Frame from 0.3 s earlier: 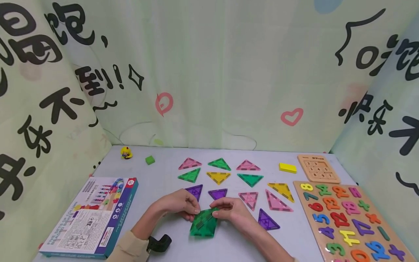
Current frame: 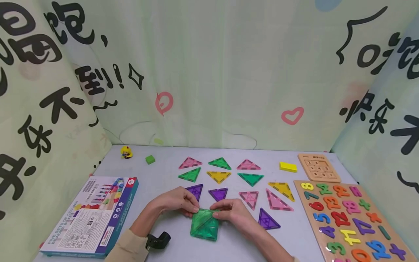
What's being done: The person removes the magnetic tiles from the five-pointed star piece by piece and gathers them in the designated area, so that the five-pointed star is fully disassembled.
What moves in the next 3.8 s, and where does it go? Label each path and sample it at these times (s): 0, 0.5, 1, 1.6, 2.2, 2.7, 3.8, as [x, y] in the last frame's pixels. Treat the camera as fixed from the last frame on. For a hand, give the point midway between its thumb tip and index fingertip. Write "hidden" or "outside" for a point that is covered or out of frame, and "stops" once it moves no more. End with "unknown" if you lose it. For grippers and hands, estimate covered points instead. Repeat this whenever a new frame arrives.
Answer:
light green right-triangle tile: [201, 218] [186, 205] [160, 187] [164, 184] stops
dark green right-triangle tile: [207, 232] [206, 233] [204, 236] [203, 231] [204, 228] [200, 227] [173, 197]
left hand: [205, 208] [190, 194] [165, 178] [171, 178] [204, 218] [203, 218] [174, 195]

